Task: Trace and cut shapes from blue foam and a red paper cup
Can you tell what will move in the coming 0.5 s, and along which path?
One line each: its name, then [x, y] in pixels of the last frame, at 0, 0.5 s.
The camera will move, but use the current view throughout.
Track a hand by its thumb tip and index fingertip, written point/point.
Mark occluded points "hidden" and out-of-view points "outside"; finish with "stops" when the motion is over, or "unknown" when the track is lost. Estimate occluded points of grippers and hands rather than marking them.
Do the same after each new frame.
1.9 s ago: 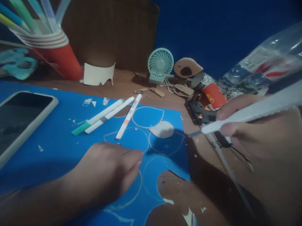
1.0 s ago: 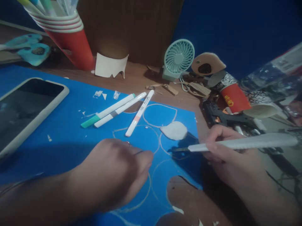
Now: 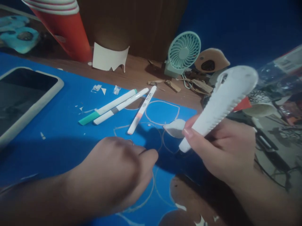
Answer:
right hand: [185, 129]/[187, 137] [173, 139]/[180, 139]

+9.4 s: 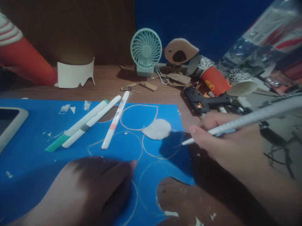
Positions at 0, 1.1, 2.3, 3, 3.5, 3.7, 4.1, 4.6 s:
white utility knife: [243, 122] [229, 139] [212, 153] [218, 153] stops
small blue foam piece: hidden [175, 169] [175, 169] [177, 169] [176, 163] stops
left hand: [125, 176]/[132, 171] [129, 175]/[130, 174] [127, 179]/[129, 166] [132, 195]/[144, 170] [140, 194]/[149, 163] [140, 196]/[148, 162] unknown
right hand: [190, 128]/[217, 145] [189, 133]/[184, 124] [219, 188]/[203, 175] [182, 178]/[171, 143] [176, 172]/[172, 135] [177, 171]/[172, 149] [173, 169]/[170, 151] [175, 169]/[172, 154]

